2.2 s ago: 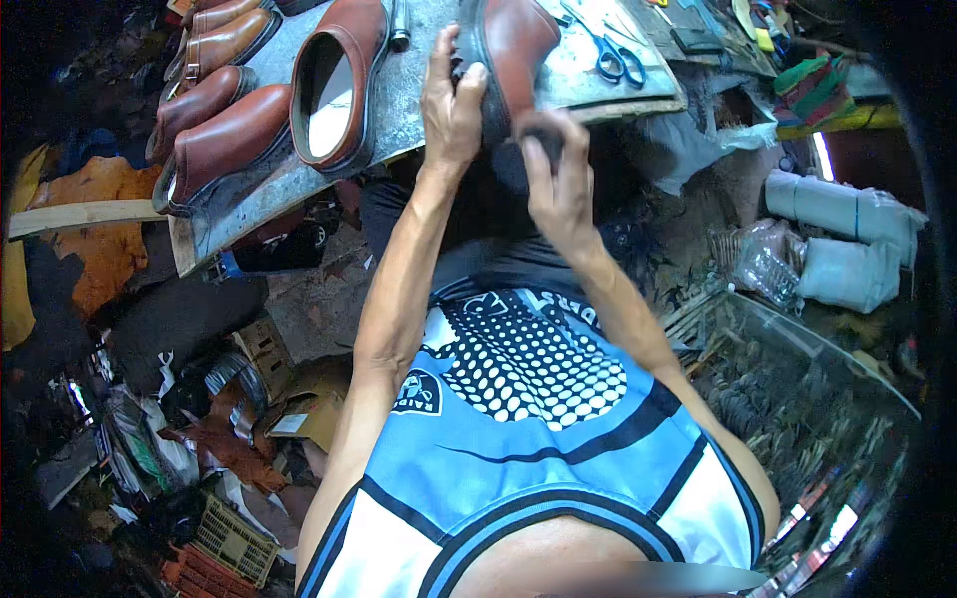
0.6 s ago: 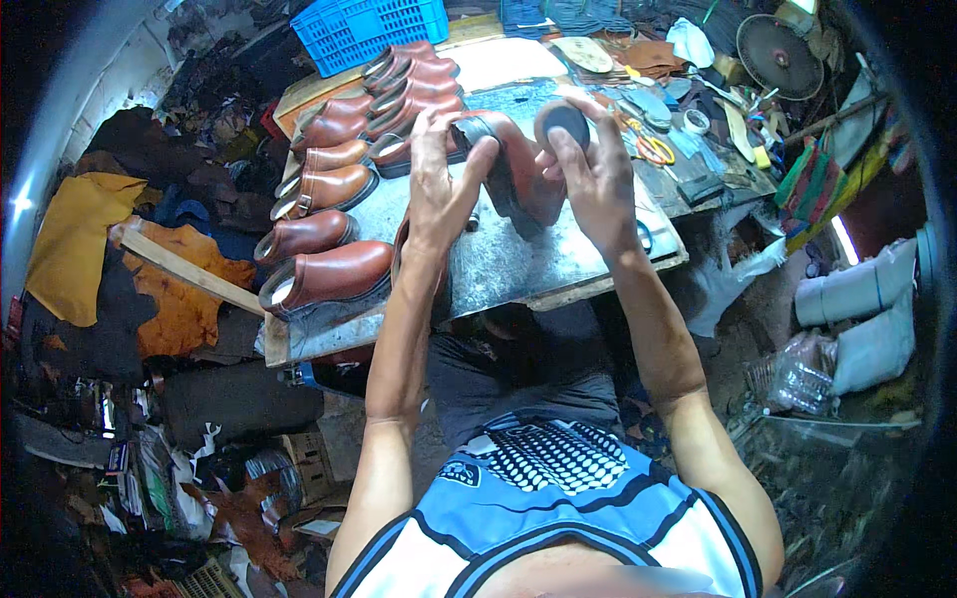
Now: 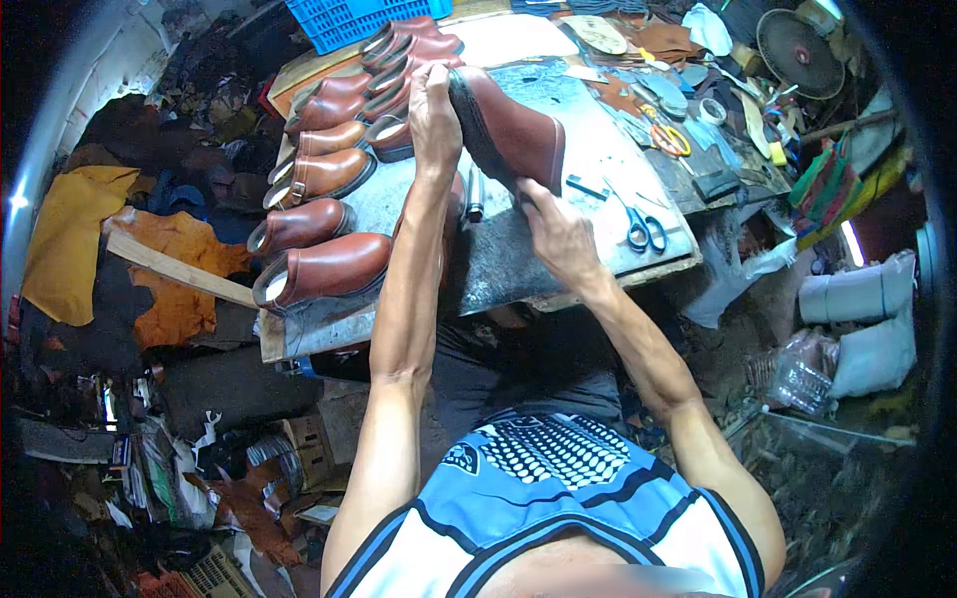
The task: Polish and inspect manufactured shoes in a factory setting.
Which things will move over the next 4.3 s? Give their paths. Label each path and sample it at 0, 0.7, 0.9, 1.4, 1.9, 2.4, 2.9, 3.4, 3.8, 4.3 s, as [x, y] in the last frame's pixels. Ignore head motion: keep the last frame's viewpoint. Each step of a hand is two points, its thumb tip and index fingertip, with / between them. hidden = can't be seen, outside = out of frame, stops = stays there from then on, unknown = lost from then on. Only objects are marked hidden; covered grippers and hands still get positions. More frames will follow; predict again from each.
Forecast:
brown leather clog shoe with black sole: [508, 132] [500, 127] [492, 122] [496, 123] [493, 112] [511, 131] [534, 129] [526, 136] [519, 133] [509, 136]
round dark polishing sponge: [526, 194] [553, 145] [496, 82] [511, 90] [520, 109] [532, 110] [562, 151] [571, 182] [556, 163] [567, 188]
left hand: [440, 69]/[456, 65] [423, 57]/[441, 61] [431, 57]/[446, 59] [436, 53]/[450, 59] [458, 46]/[455, 48] [478, 52]/[470, 43] [497, 44]/[485, 35] [491, 51]/[480, 42] [492, 53]/[482, 42] [479, 60]/[459, 39]
right hand: [530, 193]/[525, 169] [542, 142]/[544, 117] [501, 92]/[504, 67] [508, 100]/[510, 75] [516, 117]/[516, 91] [539, 121]/[536, 97] [553, 159]/[550, 135] [563, 176]/[560, 154] [557, 162]/[550, 142] [563, 192]/[555, 169]

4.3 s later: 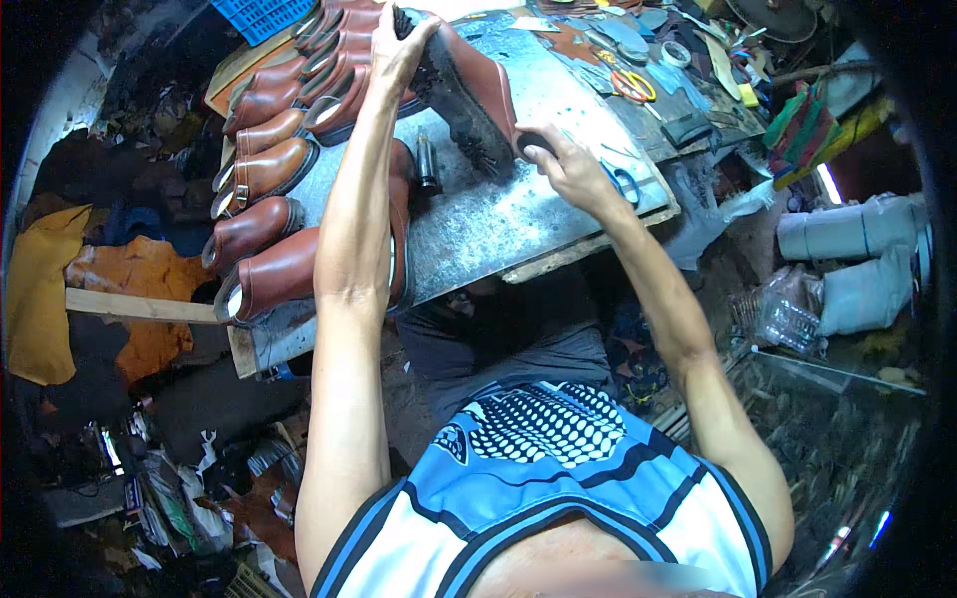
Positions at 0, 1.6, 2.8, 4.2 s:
brown leather clog shoe with black sole: [467, 96] [515, 149] [523, 150] [513, 151]
round dark polishing sponge: [534, 145] [534, 114] [557, 157] [547, 172]
left hand: [428, 21]/[405, 1] [481, 54]/[476, 42] [497, 55]/[484, 34] [481, 57]/[477, 42]
right hand: [529, 150]/[519, 127] [530, 126]/[521, 111] [546, 152]/[533, 132] [545, 176]/[534, 159]

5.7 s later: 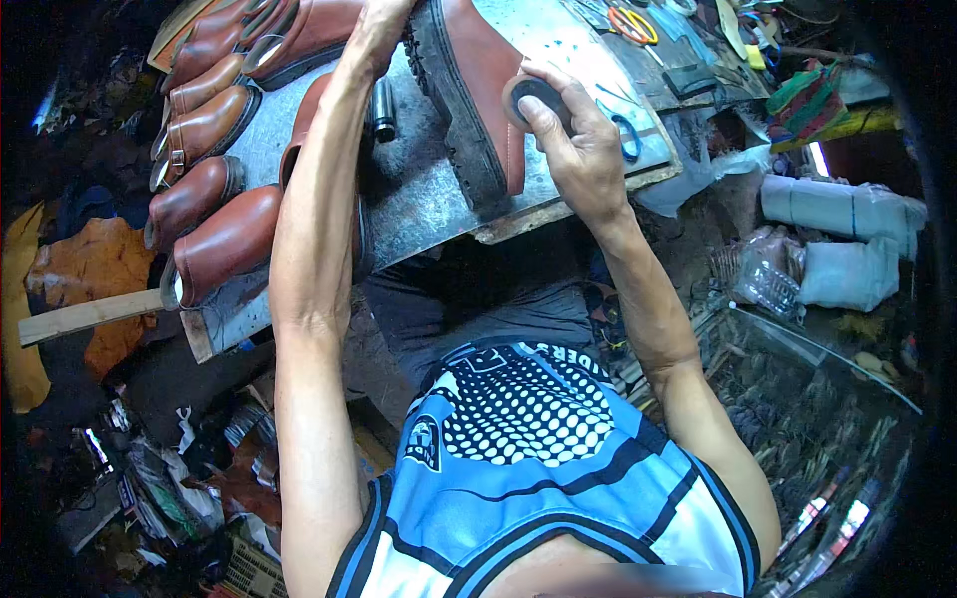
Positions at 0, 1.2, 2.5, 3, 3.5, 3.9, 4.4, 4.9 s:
brown leather clog shoe with black sole: [470, 93] [443, 92] [369, 100] [370, 97] [378, 96] [374, 94] stops
round dark polishing sponge: [535, 103] [531, 171] [545, 144] stops
left hand: outside outside [345, 11]/[367, 6] [360, 2]/[363, 4] outside outside/[373, 1] outside/[358, 3] [347, 6]/[366, 9]
right hand: [525, 105]/[521, 69] [539, 167]/[533, 132] [419, 165]/[415, 146] [392, 158]/[390, 149] [397, 160]/[395, 145] [403, 156]/[397, 139] [410, 166]/[395, 142] [394, 163]/[387, 143]

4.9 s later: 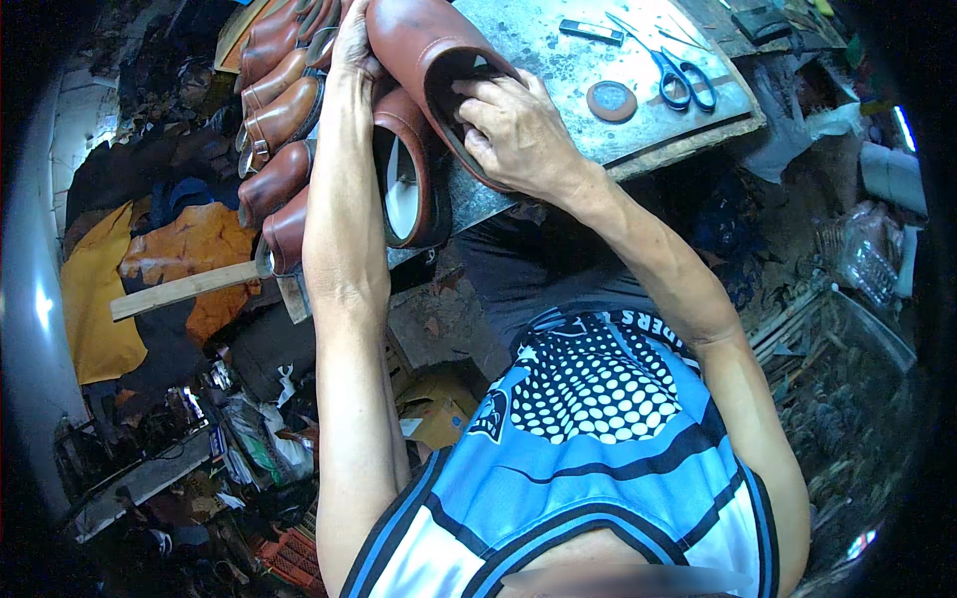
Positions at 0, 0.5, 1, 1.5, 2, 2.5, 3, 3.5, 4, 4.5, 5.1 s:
brown leather clog shoe with black sole: [440, 69] [432, 74] [439, 71] [448, 68] [456, 68] [468, 71] [460, 69] [495, 56] [498, 51] [482, 31] [502, 35]
right hand: [468, 130]/[459, 112] [471, 139]/[466, 119] [492, 138]/[473, 111] [468, 143]/[462, 130] [489, 136]/[472, 111] [529, 110]/[514, 79] [500, 128]/[495, 117] [577, 68]/[570, 53] [558, 145]/[561, 106] [592, 102]/[583, 91] [593, 100]/[579, 89]

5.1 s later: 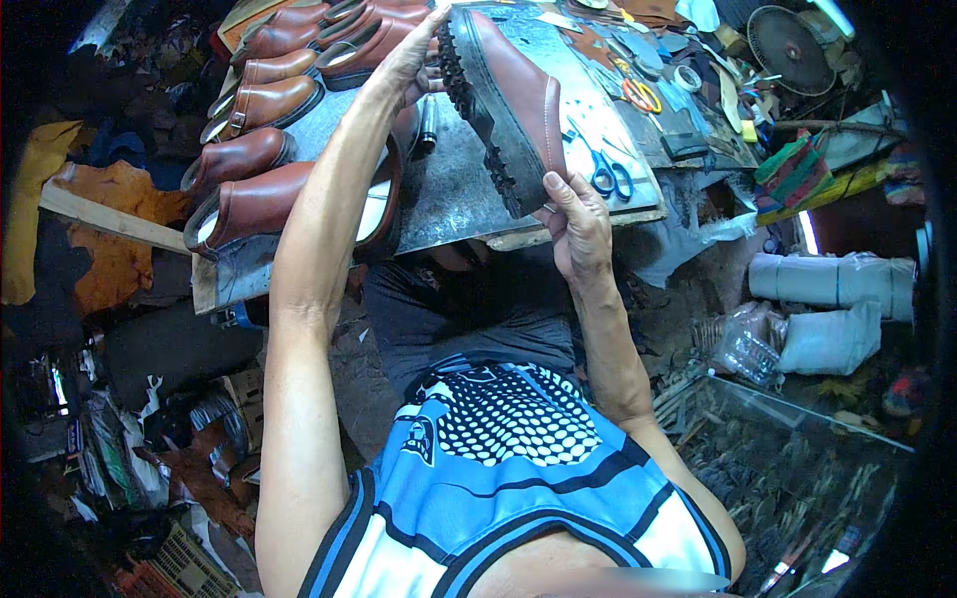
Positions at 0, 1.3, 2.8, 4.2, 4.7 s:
round dark polishing sponge: hidden [576, 173] [547, 149] [531, 90] [550, 135]
left hand: [450, 5]/[442, 42] [457, 25]/[456, 26] [475, 24]/[472, 32] [499, 22]/[492, 21] [508, 21]/[500, 19]
right hand: [557, 177]/[545, 168] [565, 168]/[582, 154] [542, 150]/[537, 122] [524, 100]/[522, 82] [543, 124]/[540, 105]

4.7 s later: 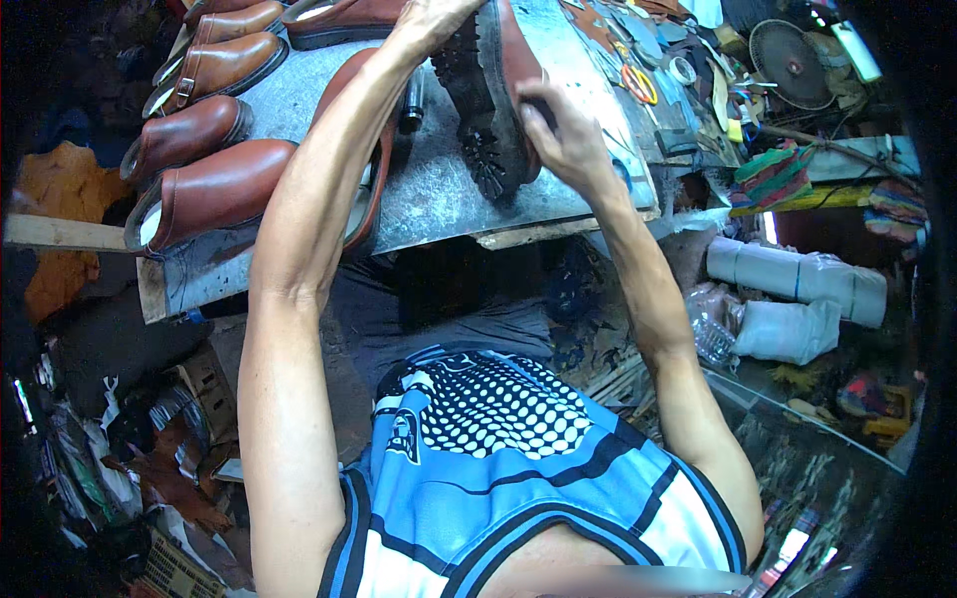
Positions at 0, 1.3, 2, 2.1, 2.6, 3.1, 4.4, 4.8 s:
brown leather clog shoe with black sole: [490, 93] [493, 85] [430, 77] [430, 79] [429, 80] [439, 78] [439, 96] [437, 95]
round dark polishing sponge: [537, 115] [585, 179] hidden hidden hidden hidden hidden hidden
right hand: [529, 101]/[528, 81] [573, 150]/[559, 157] [451, 154]/[457, 134] [454, 153]/[455, 139] [468, 150]/[471, 140] [453, 142]/[449, 135] [474, 160]/[475, 146] [478, 158]/[483, 143]

